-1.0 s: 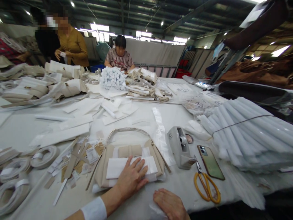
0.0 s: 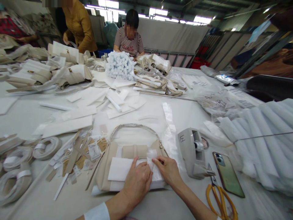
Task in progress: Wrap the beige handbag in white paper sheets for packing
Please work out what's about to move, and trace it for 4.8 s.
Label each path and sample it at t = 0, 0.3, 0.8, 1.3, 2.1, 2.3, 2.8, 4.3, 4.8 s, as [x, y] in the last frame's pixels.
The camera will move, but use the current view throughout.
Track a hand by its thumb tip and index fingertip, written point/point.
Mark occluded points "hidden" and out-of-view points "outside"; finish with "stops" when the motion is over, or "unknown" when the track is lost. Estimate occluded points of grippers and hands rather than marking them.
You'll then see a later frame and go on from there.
translucent white paper strip: [153, 164] [153, 162] [153, 159] [152, 156] [153, 156] [153, 157] [155, 164] stops
left hand: [150, 171]/[152, 175] [149, 171]/[152, 171] [159, 191]/[157, 167] [159, 190]/[156, 167] [159, 189]/[155, 168] [159, 189]/[155, 168] [154, 185]/[156, 172] [153, 184]/[156, 172] [157, 188]/[156, 169]
right hand: [154, 158]/[155, 165] [154, 158]/[156, 164] [156, 158]/[156, 156] [150, 163]/[147, 158] [158, 167]/[149, 161] [159, 165]/[150, 157] [221, 168]/[214, 169] [215, 188]/[215, 198] [175, 164]/[175, 167]

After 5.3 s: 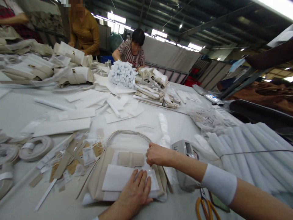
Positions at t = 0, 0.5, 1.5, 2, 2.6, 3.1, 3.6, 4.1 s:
left hand: [153, 199]/[150, 177] [154, 197]/[150, 177] [153, 197]/[150, 177] [153, 198]/[150, 178] [129, 201]/[131, 172] [121, 202]/[124, 172] [116, 200]/[122, 174] [116, 205]/[122, 175]
right hand: [150, 162]/[152, 164] [145, 156]/[148, 162] [144, 169]/[145, 160] [148, 154]/[146, 146] [137, 173]/[133, 166] [128, 182]/[123, 173] stops

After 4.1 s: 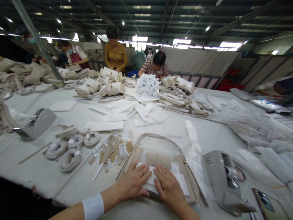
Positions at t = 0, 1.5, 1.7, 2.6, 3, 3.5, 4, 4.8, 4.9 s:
beige handbag with white pad: [158, 173] [158, 173] [158, 173] [155, 175] [161, 164] [160, 157] [155, 160] [159, 170] [159, 171]
translucent white paper strip: [177, 174] [177, 174] [177, 174] [176, 185] [179, 169] [183, 162] [178, 166] [183, 181] [181, 180]
translucent white paper strip: hidden [198, 168] [202, 184] outside outside outside [146, 204] outside outside
left hand: [148, 197]/[151, 172] [140, 198]/[149, 173] [140, 189]/[149, 173] [140, 188]/[151, 176] [144, 178]/[151, 165] [148, 169]/[153, 156] [141, 173]/[151, 160] [151, 182]/[157, 174] [150, 182]/[155, 175]
right hand: [157, 179]/[153, 170] [203, 173]/[203, 171] [209, 193]/[212, 187] outside/[208, 208] outside/[196, 212] [144, 195]/[143, 182] [147, 179]/[142, 172] [143, 199]/[139, 194] [142, 204]/[138, 197]

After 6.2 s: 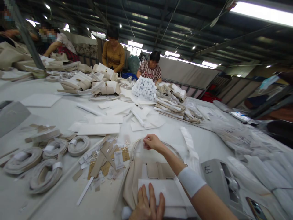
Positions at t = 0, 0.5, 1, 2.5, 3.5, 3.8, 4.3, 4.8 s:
translucent white paper strip: [141, 149] [148, 156] [146, 180] [145, 186] outside outside outside outside
left hand: [158, 205]/[161, 193] [159, 206]/[161, 193] [153, 209]/[158, 197] [154, 212]/[155, 198] [143, 219]/[149, 213] [147, 213]/[153, 204] [146, 216]/[151, 204] outside/[151, 211]
right hand: [144, 140]/[144, 141] [155, 143]/[156, 146] [155, 203]/[150, 202] [143, 166]/[139, 160] outside outside outside outside

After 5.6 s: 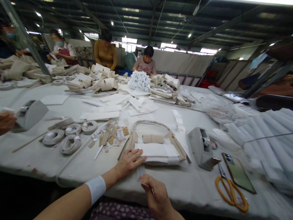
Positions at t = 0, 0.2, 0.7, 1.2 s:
translucent white paper strip: [141, 174] [134, 166] [141, 145] [141, 143]
left hand: [138, 161]/[145, 158] [139, 162]/[145, 157] [142, 153]/[139, 140] [141, 144]/[139, 135]
right hand: [144, 183]/[140, 185] [138, 168]/[134, 171] [143, 138]/[141, 141] [145, 142]/[145, 144]

